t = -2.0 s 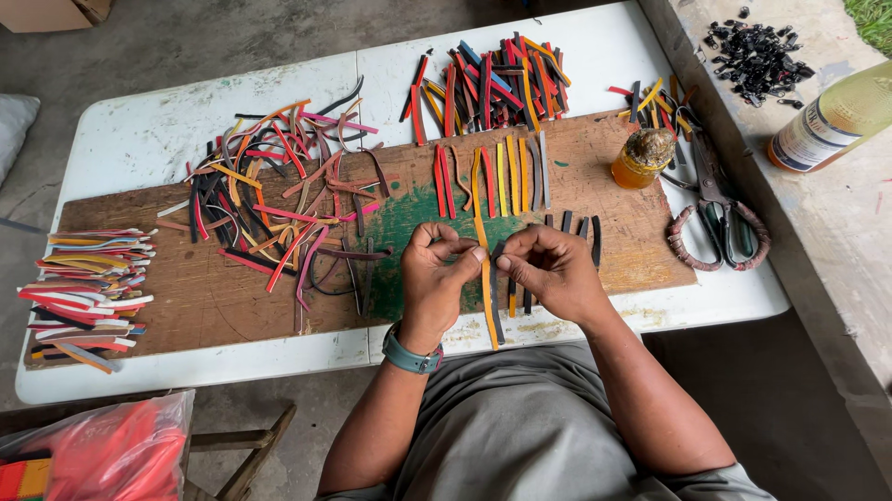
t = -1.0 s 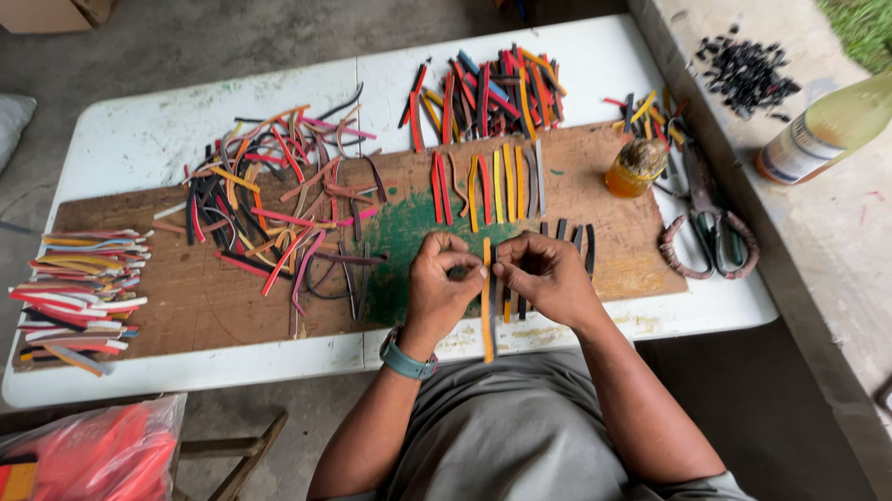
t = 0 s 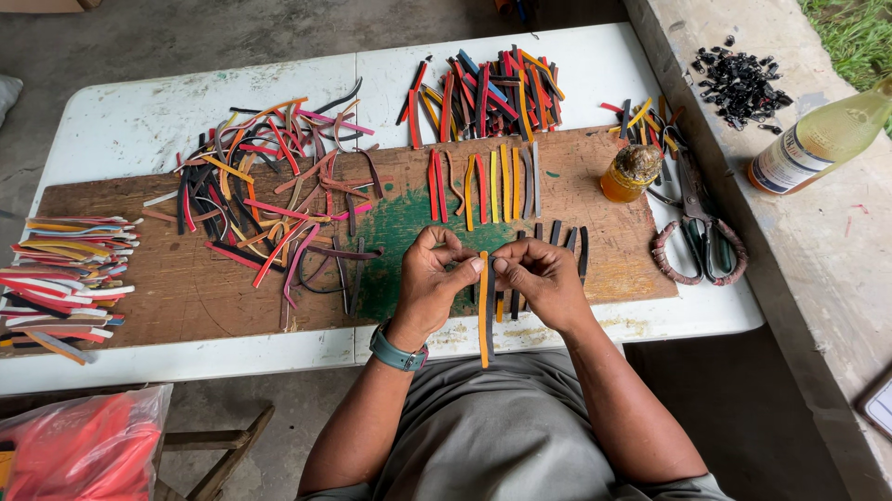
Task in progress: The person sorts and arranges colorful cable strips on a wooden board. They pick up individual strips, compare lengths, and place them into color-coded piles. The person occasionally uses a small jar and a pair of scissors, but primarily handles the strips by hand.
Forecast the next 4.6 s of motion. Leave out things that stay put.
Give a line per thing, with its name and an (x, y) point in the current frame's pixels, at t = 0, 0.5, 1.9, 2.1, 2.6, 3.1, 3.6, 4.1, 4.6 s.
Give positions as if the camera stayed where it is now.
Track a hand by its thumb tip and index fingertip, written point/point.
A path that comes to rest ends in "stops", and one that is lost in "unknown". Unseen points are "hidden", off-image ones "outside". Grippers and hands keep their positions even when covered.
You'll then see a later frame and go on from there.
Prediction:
yellow strip: (484, 309) (484, 299) (609, 228) (618, 234) (612, 241) (613, 245) hidden hidden hidden
black strip: (491, 309) (491, 298) (618, 238) (625, 234) (621, 234) (620, 238) hidden hidden hidden
left hand: (479, 262)/(459, 246) (486, 254)/(470, 246) (614, 230)/(610, 220) (617, 226)/(613, 210) (608, 219)/(606, 218) stops
right hand: (500, 264)/(496, 259) (503, 273)/(501, 262) (625, 274)/(638, 241) (613, 300)/(622, 265) (609, 271)/(624, 238) (615, 282)/(619, 252) (614, 285)/(617, 257) (614, 270)/(615, 242) (607, 265)/(618, 230)

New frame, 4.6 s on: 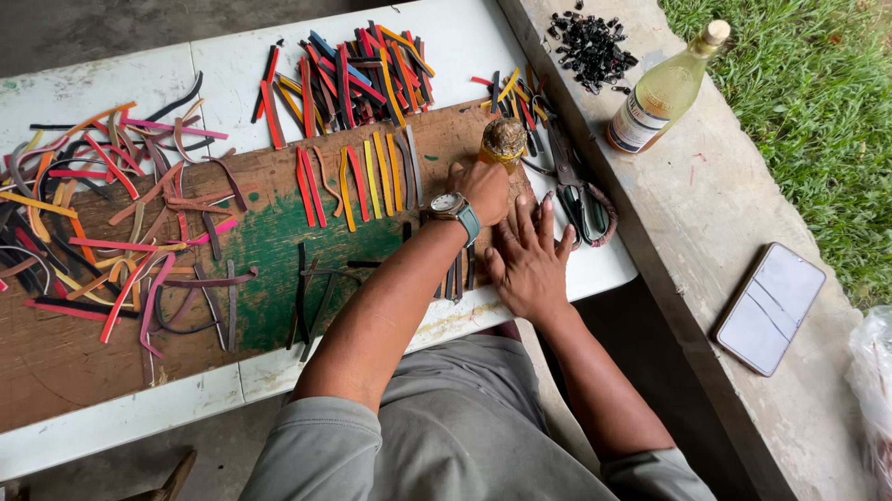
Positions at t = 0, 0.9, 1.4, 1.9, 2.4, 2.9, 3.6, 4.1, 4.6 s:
yellow strip: hidden (510, 231) (305, 84) (312, 88) stops
black strip: hidden (516, 227) (313, 84) (319, 89) stops
light grey strip: (415, 164) (415, 164) (415, 164) (415, 164) (415, 164) (415, 164) (415, 164) (386, 224) (359, 280)
left hand: (488, 200)/(491, 204) (500, 216)/(496, 198) (289, 48)/(290, 51) (296, 139)/(265, 89) (261, 99)/(242, 74) (233, 276)/(218, 257) (235, 298)/(224, 283) (319, 312)/(333, 293) (335, 313)/(316, 289)
right hand: (493, 253)/(500, 216) (531, 271)/(552, 238) (496, 268)/(501, 246) (497, 261)/(502, 241) (494, 256)/(499, 240) (477, 241)/(488, 238) (412, 213)/(407, 208) (395, 270)/(392, 269) (380, 354)/(371, 325)

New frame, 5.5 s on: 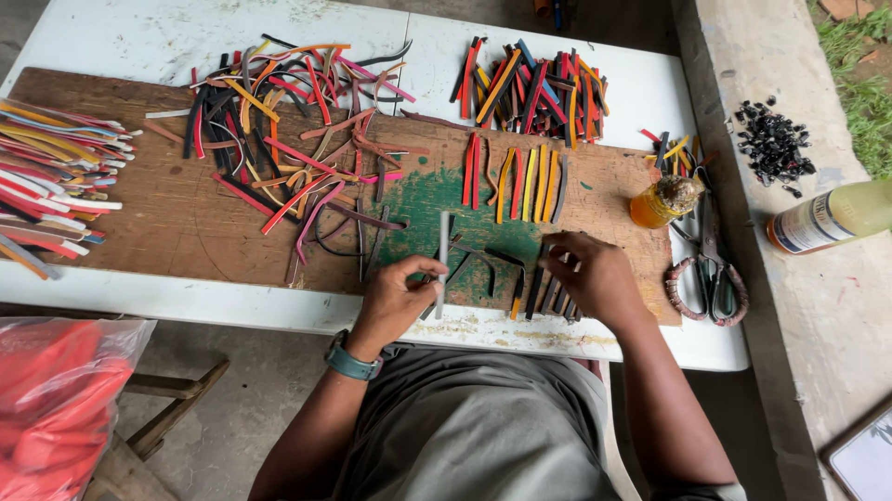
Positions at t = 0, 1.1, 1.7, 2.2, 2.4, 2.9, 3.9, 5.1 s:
light grey strip: (442, 263) (409, 247) (401, 238) (482, 241) (488, 243) (486, 239) (485, 242) (482, 258)
black strip: (450, 231) (436, 256) (520, 178) (518, 237) (516, 244) (525, 240) (516, 240) (507, 255)
left hand: (440, 287)/(445, 270) (441, 295)/(410, 242) (439, 284)/(406, 239) (496, 281)/(506, 238) (502, 286)/(520, 240) (504, 290)/(520, 230) (505, 290)/(515, 232) (498, 284)/(482, 230)
right hand: (544, 260)/(546, 237) (450, 234)/(435, 227) (527, 217)/(523, 215) (512, 289)/(510, 248) (515, 296)/(515, 250) (519, 299)/(524, 251) (514, 300)/(525, 246) (514, 293)/(516, 272)

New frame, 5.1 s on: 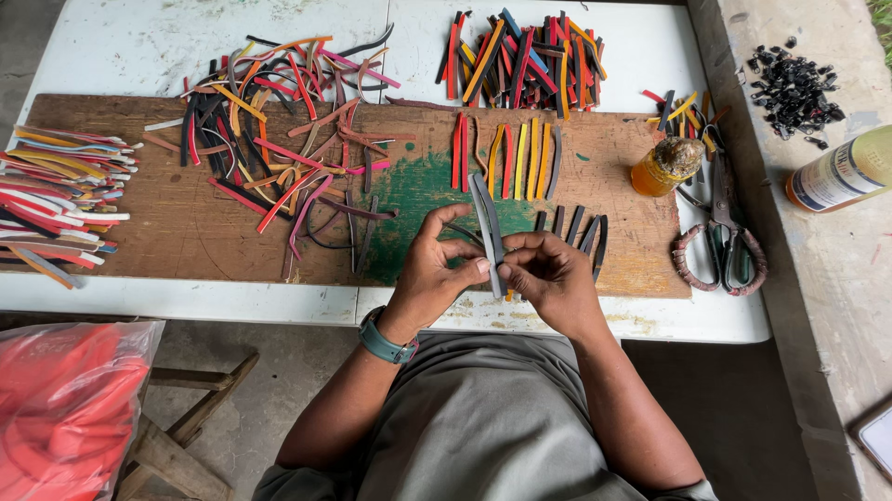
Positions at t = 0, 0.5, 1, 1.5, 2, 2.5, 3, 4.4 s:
light grey strip: (486, 237) (484, 236) (484, 235) (492, 270) (492, 259) (491, 267) (495, 271) (499, 288)
black strip: (495, 232) (495, 234) (491, 239) (500, 277) (502, 260) (499, 267) (502, 273) (505, 291)
left hand: (485, 263)/(468, 209) (482, 260)/(468, 224) (487, 263)/(471, 229) (493, 267)/(490, 257) (488, 264)/(490, 246) (490, 266)/(488, 230) (497, 254)/(497, 231) (506, 245)/(499, 209)
right hand: (504, 271)/(505, 249) (504, 270)/(506, 254) (500, 273)/(504, 265) (507, 265)/(511, 263) (508, 267)/(510, 255) (503, 268)/(510, 266) (511, 254)/(514, 249) (518, 251)/(520, 243)

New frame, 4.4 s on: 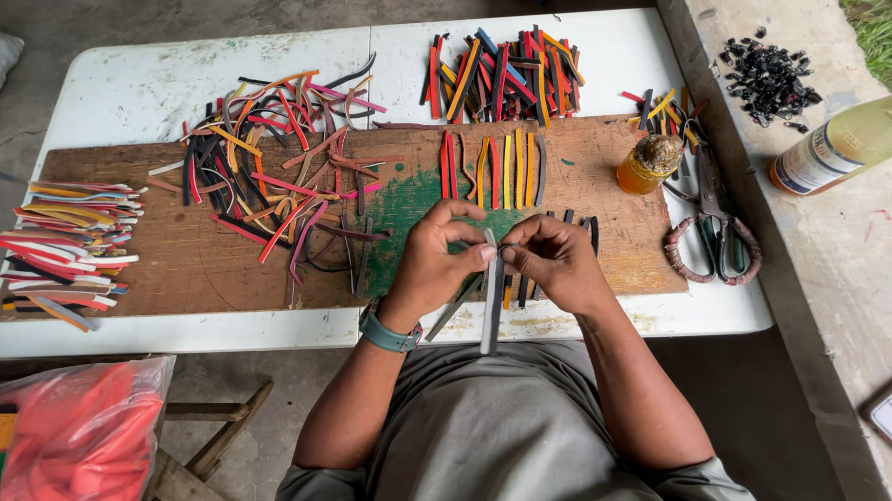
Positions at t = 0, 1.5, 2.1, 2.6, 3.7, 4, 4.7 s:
light grey strip: (491, 292) (495, 292) (497, 295) (494, 291) (468, 227) (466, 49) hidden
black strip: (498, 295) (503, 292) (504, 295) (501, 292) (475, 227) (473, 48) hidden
left hand: (493, 249)/(483, 215) (490, 255)/(478, 220) (493, 263)/(485, 223) (488, 246)/(483, 222) (427, 197)/(429, 176) (397, 215)/(397, 200) (403, 246)/(397, 233)
right hand: (507, 254)/(508, 246) (509, 256)/(512, 247) (512, 252)/(512, 241) (514, 249)/(512, 241) (472, 251)/(477, 216) (474, 74)/(478, 58) (606, 199)/(602, 192)

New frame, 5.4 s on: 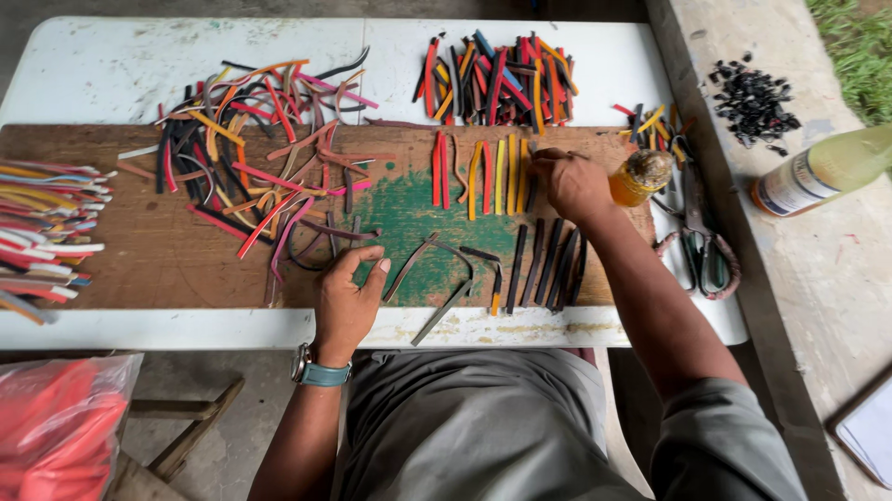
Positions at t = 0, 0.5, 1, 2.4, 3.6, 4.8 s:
dark grey strip: (532, 185) (541, 194) (635, 185) (562, 242) (512, 247) (506, 247)
red strip: (445, 171) (445, 171) (445, 171) (472, 238) (486, 248) (483, 240)
left hand: (385, 262)/(377, 249) (388, 265)/(383, 252) (437, 215)/(434, 205) (470, 254)/(477, 222) (481, 289)/(493, 219) (487, 283)/(488, 214)
right hand: (551, 164)/(536, 166) (564, 173)/(558, 175) (617, 206)/(622, 191) (554, 279)/(555, 251) (506, 301)/(505, 245) (500, 297)/(506, 244)

